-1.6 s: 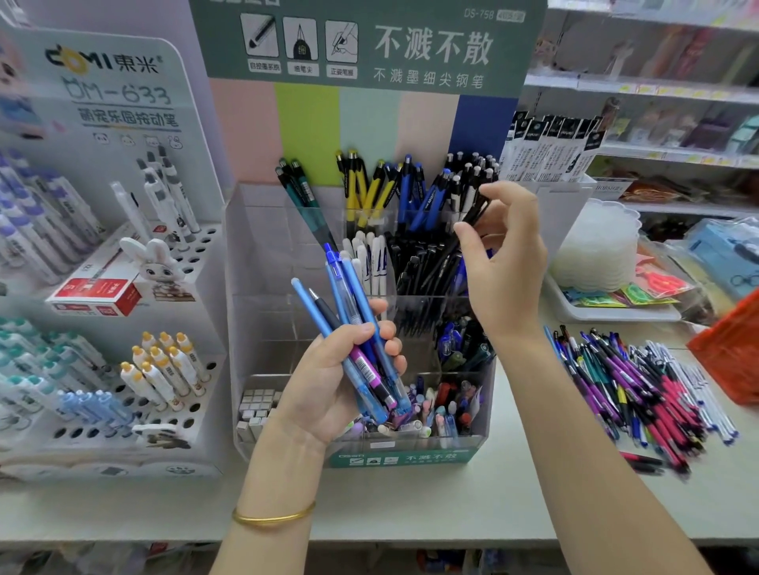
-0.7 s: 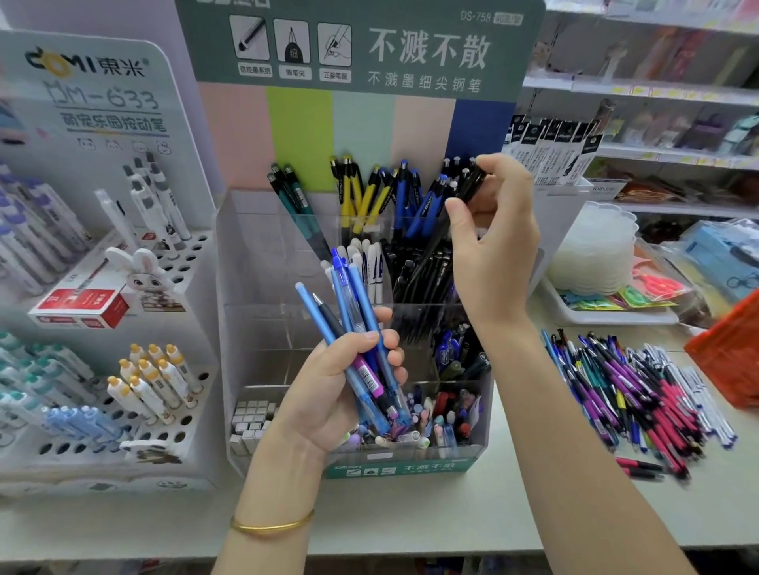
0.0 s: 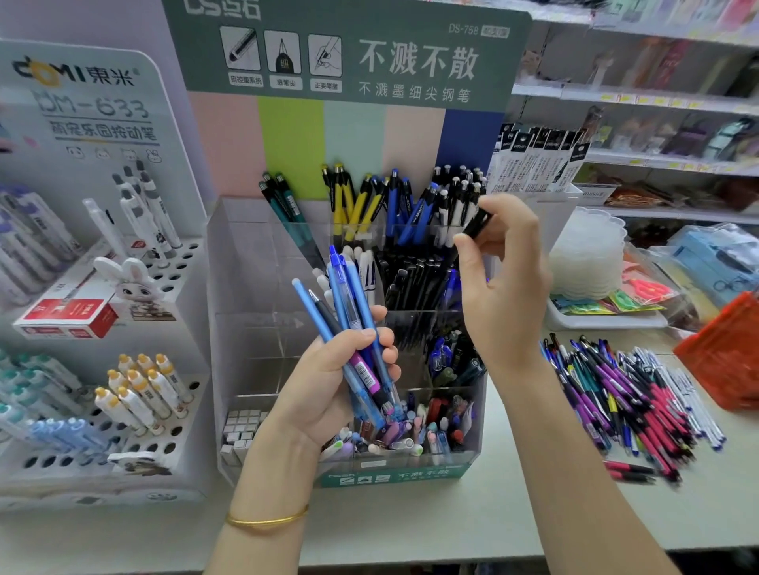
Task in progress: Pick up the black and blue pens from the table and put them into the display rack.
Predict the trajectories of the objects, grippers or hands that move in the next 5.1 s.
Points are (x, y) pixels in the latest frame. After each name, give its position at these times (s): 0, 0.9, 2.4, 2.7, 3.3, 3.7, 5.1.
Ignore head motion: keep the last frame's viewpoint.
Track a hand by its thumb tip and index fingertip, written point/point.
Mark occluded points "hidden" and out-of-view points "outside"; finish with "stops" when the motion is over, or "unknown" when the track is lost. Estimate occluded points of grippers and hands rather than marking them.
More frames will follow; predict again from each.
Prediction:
bunch of black pens: (457, 251) (421, 286) (414, 287) stops
bunch of light blue pens: (353, 340) (366, 334) (242, 393) (243, 402) (218, 386) (235, 328) (298, 328)
bunch of purple and black pens: (363, 370) (378, 369) (214, 483) (212, 478) (177, 501) (173, 518) (236, 454)
dark blue click pen: (345, 296) (366, 291) (236, 390) (235, 396) (214, 412) (196, 437) (212, 398)
left hand: (381, 335)/(392, 311) (398, 334)/(408, 308) (257, 456)/(263, 448) (239, 415)/(269, 422) (222, 443)/(242, 444) (223, 448)/(229, 447) (198, 378)/(262, 382)
right hand: (462, 236)/(485, 202) (448, 273)/(440, 253) (211, 316)/(226, 341) (203, 341)/(224, 365) (206, 298)/(221, 322) (252, 215)/(248, 247) (320, 271)/(313, 280)

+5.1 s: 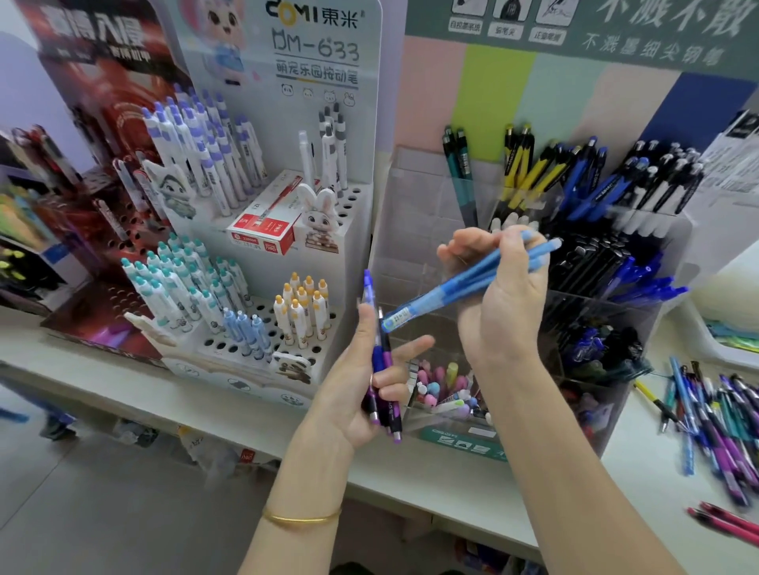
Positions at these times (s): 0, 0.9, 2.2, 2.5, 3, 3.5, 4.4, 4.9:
bunch of light blue pens: (468, 280) (442, 337) (382, 304) (380, 307) stops
bunch of purple and black pens: (387, 379) (360, 313) (345, 354) (366, 347) (423, 347) (455, 335) (481, 283) (431, 280)
dark blue click pen: (374, 326) (361, 261) (342, 308) (373, 321) (415, 329) (414, 299) (392, 276) (363, 222)
left hand: (372, 304)/(412, 324) (420, 306)/(404, 303) (360, 312)/(373, 293) (393, 337)/(403, 298) (440, 339)/(472, 337) (430, 311)/(441, 323) (411, 263)/(421, 274) (383, 227)/(388, 247)
right hand: (505, 228)/(501, 235) (454, 354)/(470, 316) (379, 317)/(388, 309) (419, 303)/(409, 289) (421, 284)/(426, 310) (458, 256)/(469, 282) (545, 259)/(539, 262) (480, 283)/(484, 282)

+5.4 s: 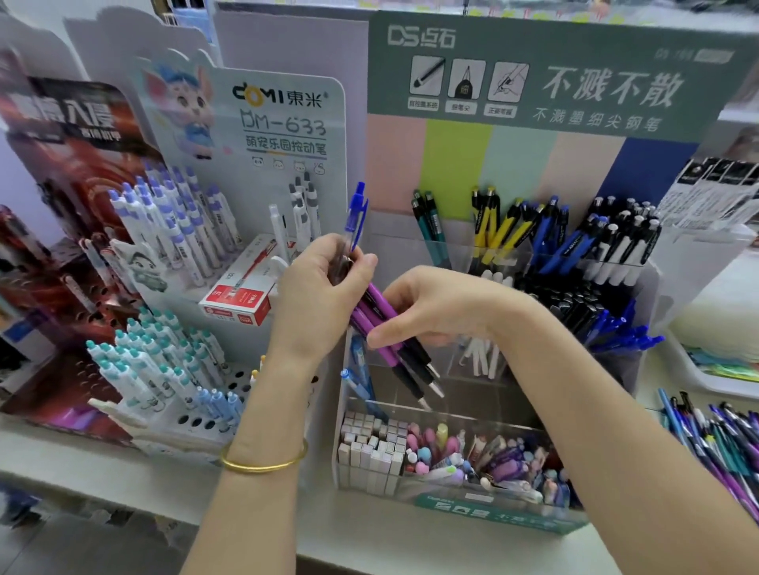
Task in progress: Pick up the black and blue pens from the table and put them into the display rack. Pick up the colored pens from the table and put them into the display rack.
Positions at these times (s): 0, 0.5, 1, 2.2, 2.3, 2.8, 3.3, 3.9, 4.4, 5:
bunch of purple and black pens: (385, 332) (396, 150) (376, 228) (413, 240) (413, 240) hidden hidden hidden hidden hidden
dark blue click pen: (353, 231) (334, 240) (345, 271) (624, 312) (613, 324) hidden hidden hidden hidden hidden
bunch of assorted colored pens: (694, 433) (694, 433) (694, 433) (694, 433) (694, 433) (694, 433) (694, 433) (692, 448) (686, 460) (688, 469)
left hand: (369, 249)/(367, 264) (330, 245)/(352, 241) (346, 272)/(366, 265) (619, 401)/(641, 401) (643, 434)/(669, 438) (751, 559)/(758, 535) (740, 558)/(739, 557) (650, 428)/(636, 418) (663, 451)/(650, 455) (712, 476)/(644, 435)
right hand: (367, 338)/(379, 339) (370, 151)/(377, 154) (359, 202)/(381, 186) (637, 310)/(633, 291) (633, 331)/(627, 303) outside outside (702, 480)/(719, 444) (690, 466)/(698, 456) (736, 488)/(708, 460)

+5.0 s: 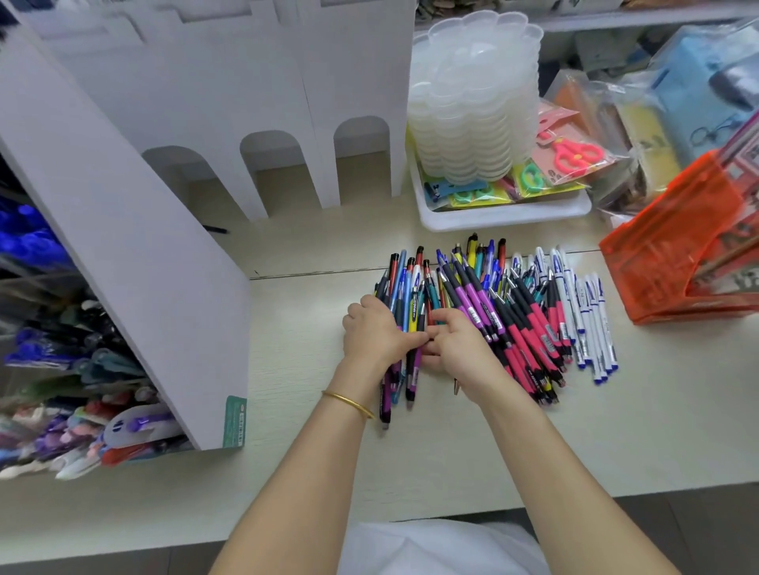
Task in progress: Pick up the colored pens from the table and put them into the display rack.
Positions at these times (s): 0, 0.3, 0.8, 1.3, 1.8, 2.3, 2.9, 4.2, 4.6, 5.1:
bunch of assorted colored pens: (398, 332) (391, 335) (390, 310) (350, 314) (333, 279) (343, 315) (341, 319) (310, 365) (227, 492) outside
white pen with blue clip: hidden (416, 287) (404, 283) (363, 255) (353, 254) hidden hidden (308, 301) (198, 394) outside
red pen with black top: hidden hidden hidden (364, 222) (350, 224) (355, 281) hidden (326, 323) (250, 433) outside
light blue gel pen: (400, 285) (394, 287) (392, 277) (339, 258) (324, 242) (339, 278) (345, 278) (286, 293) (171, 398) outside
light blue gel pen: hidden hidden hidden (341, 296) (320, 274) (364, 309) (351, 312) (304, 358) (219, 489) outside
left hand: (426, 331)/(373, 303) (408, 329)/(370, 302) (400, 324)/(367, 304) (368, 307)/(352, 291) (358, 296)/(340, 274) (371, 328)/(343, 300) (364, 326)/(340, 300) (340, 336)/(337, 320) (254, 442)/(263, 407) outside
right hand: (438, 339)/(429, 313) (434, 339)/(422, 317) (436, 336)/(424, 324) (391, 305)/(389, 287) (301, 300)/(320, 269) (313, 321)/(337, 317) (319, 297)/(330, 286) (321, 259)/(324, 298) (190, 291)/(190, 310) outside

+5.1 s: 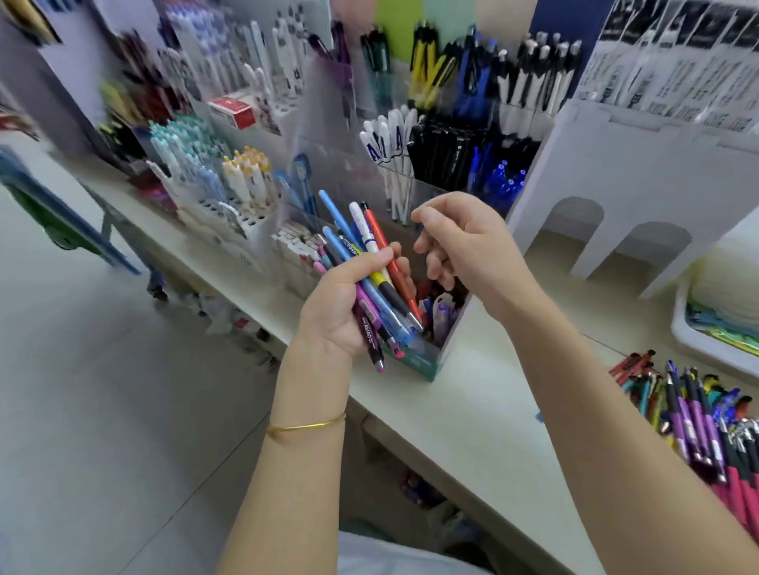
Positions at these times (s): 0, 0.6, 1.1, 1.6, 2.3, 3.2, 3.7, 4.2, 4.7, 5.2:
bunch of assorted colored pens: (370, 290) (296, 225) (296, 211) (295, 203) (288, 181) (305, 165) (302, 174) (287, 196) (277, 205) (232, 214)
white pen with blue clip: (366, 237) (321, 176) (333, 177) (335, 167) (352, 163) (387, 144) (367, 136) (355, 143) stops
red pen with black top: (389, 261) (317, 228) (319, 206) (312, 185) (293, 155) (321, 142) (323, 158) (315, 183) (329, 188) (314, 205)
light blue gel pen: (347, 237) (292, 164) (296, 154) (284, 149) (279, 170) (287, 113) (295, 105) (285, 127) (279, 140) (274, 159)
light blue gel pen: (365, 285) (295, 222) (295, 211) (291, 203) (285, 183) (302, 159) (301, 170) (286, 193) (278, 204) (229, 213)
left hand: (392, 251)/(399, 248) (319, 194)/(332, 188) (315, 184)/(331, 185) (312, 179)/(319, 173) (292, 146)/(302, 144) (331, 141)/(321, 128) (337, 157)/(330, 141) (315, 173)/(328, 163) (306, 187)/(312, 174) (259, 207)/(278, 199)
right hand: (419, 209)/(409, 216) (305, 163)/(323, 168) (332, 158)/(325, 155) (336, 145)/(329, 136) (355, 117)/(356, 105) (384, 110)/(396, 104) (366, 87)/(370, 86) (318, 135)/(315, 144) (333, 139)/(322, 146) (286, 141)/(286, 155)

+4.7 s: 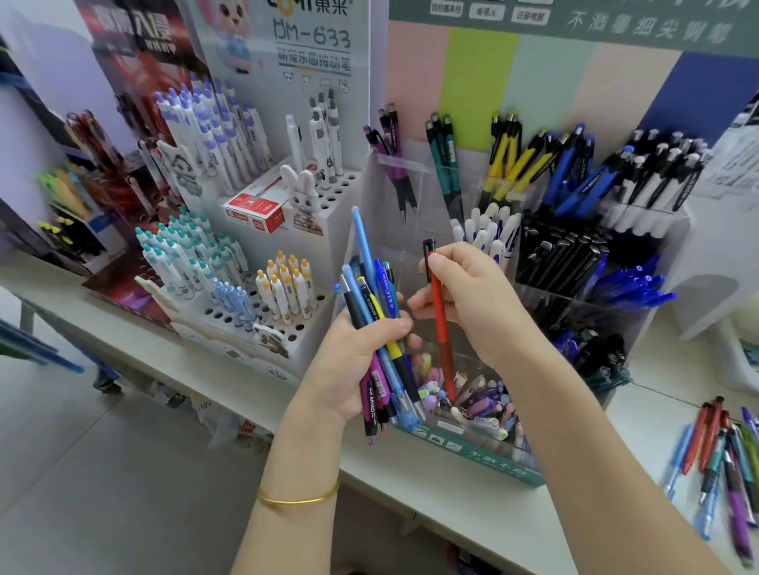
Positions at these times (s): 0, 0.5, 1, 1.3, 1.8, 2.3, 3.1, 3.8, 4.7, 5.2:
bunch of assorted colored pens: (379, 350) (349, 388) (333, 404) (336, 373) (358, 368) (373, 387) (338, 413) (355, 408) (314, 377) (312, 377)
red pen with black top: (440, 318) (427, 342) (410, 358) (439, 315) (413, 304) (401, 310) (377, 323) (377, 323) (377, 323) hidden
light blue gel pen: (368, 267) (374, 296) (351, 319) (316, 316) (326, 313) (361, 306) (346, 249) (368, 315) (420, 327) (396, 327)
light blue gel pen: (379, 347) (344, 388) (328, 404) (330, 371) (350, 368) (370, 385) (334, 417) (358, 395) (386, 308) (395, 311)
left hand: (419, 325)/(413, 301) (388, 376)/(405, 358) (370, 371)/(379, 365) (359, 339)/(362, 339) (375, 338)/(380, 326) (406, 355)/(399, 339) (376, 396)/(377, 373) (390, 357)/(380, 352) (331, 328)/(325, 325) (340, 337)/(319, 324)
right hand: (432, 257)/(420, 267) (368, 263)/(371, 279) (362, 293)/(362, 317) (434, 265)/(430, 294) (405, 313)/(406, 305) (353, 267)/(362, 291) (354, 174)/(349, 182) (328, 315)/(336, 314) (437, 273)/(430, 277) (428, 274)/(400, 284)

